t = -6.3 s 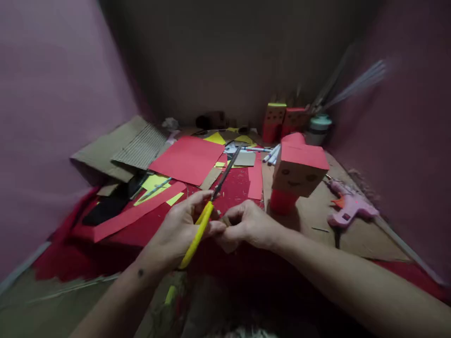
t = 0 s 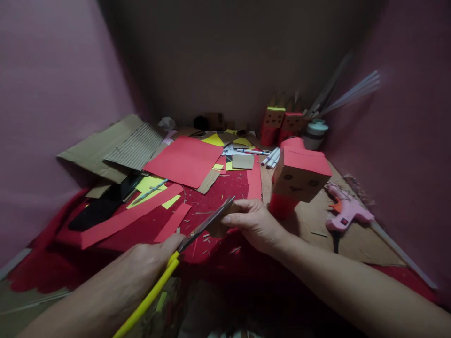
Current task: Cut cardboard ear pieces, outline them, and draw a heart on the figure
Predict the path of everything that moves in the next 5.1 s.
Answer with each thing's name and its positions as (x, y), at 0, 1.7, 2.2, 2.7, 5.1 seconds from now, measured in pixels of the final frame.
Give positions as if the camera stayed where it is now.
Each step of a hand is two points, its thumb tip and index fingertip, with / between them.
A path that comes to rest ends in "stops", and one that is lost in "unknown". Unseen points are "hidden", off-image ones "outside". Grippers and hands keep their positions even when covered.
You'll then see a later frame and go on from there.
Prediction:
yellow and red handled scissors: hidden (186, 206) (188, 213) (184, 269) (176, 263)
small brown cardboard piece: (219, 225) (214, 236) (226, 236) (233, 217) (230, 214)
right hand: (215, 219)/(218, 221) (213, 245)/(218, 216) (213, 237)/(220, 229) (226, 221)/(235, 212) (218, 215)/(234, 210)

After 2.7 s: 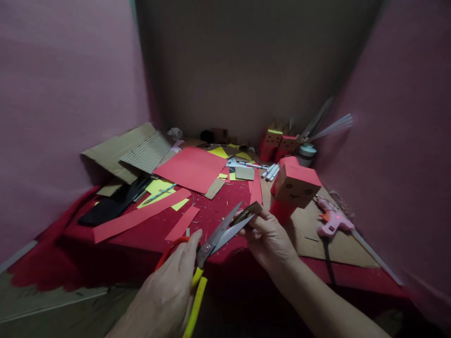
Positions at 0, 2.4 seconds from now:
yellow and red handled scissors: (201, 260) (194, 254)
left hand: (190, 264)/(204, 221) (183, 262)/(192, 226)
right hand: (245, 214)/(247, 211) (231, 214)/(243, 212)

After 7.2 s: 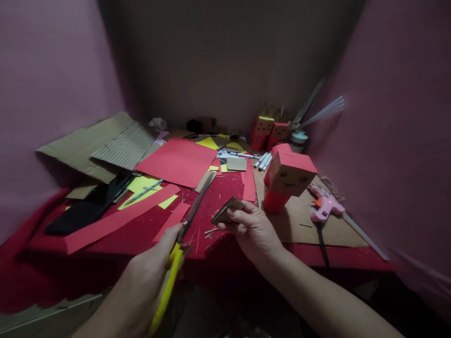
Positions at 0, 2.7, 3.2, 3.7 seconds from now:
small brown cardboard piece: (225, 211) (223, 225) (227, 213) (227, 213)
right hand: (222, 209)/(227, 210) (215, 227)/(222, 230) (217, 215)/(230, 216) (216, 215)/(228, 218)

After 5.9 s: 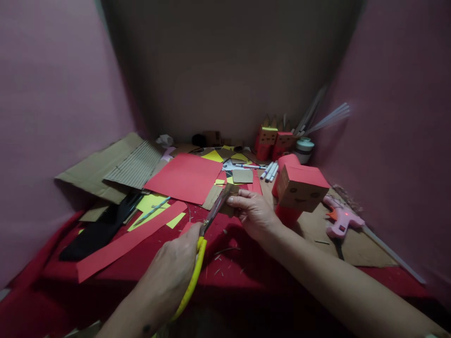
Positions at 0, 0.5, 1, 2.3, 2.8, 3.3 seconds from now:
yellow and red handled scissors: (202, 236) (199, 239) (201, 236) (191, 210) (202, 201) (180, 200)
small brown cardboard piece: (230, 200) (228, 203) (225, 207) (229, 206) (223, 239) (215, 210)
left hand: (194, 242)/(202, 245) (193, 248)/(200, 250) (194, 243)/(203, 248) (205, 214)/(201, 211) (218, 205)/(215, 209) (198, 194)/(195, 192)
right hand: (222, 202)/(225, 196) (221, 204)/(226, 202) (220, 209)/(223, 206) (218, 197)/(216, 195) (207, 223)/(207, 226) (208, 220)/(210, 216)

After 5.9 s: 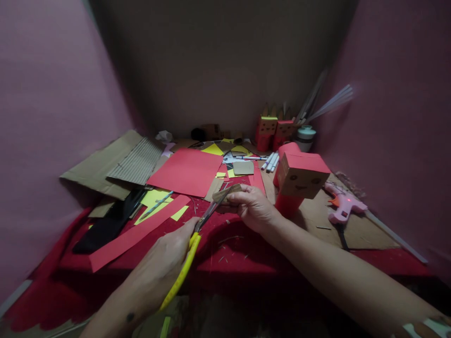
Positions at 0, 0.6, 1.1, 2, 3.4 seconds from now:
yellow and red handled scissors: (197, 231) (195, 231) (197, 227) (203, 177) (206, 174)
small brown cardboard piece: (226, 195) (227, 195) (229, 197) (232, 190) (230, 186)
left hand: (199, 241)/(199, 244) (184, 242)/(193, 239) (201, 236)/(193, 234) (221, 177)/(220, 175) (220, 173)/(220, 171)
right hand: (223, 197)/(223, 196) (223, 198)/(221, 197) (221, 183)/(217, 186) (223, 184)/(219, 183) (223, 193)/(226, 189)

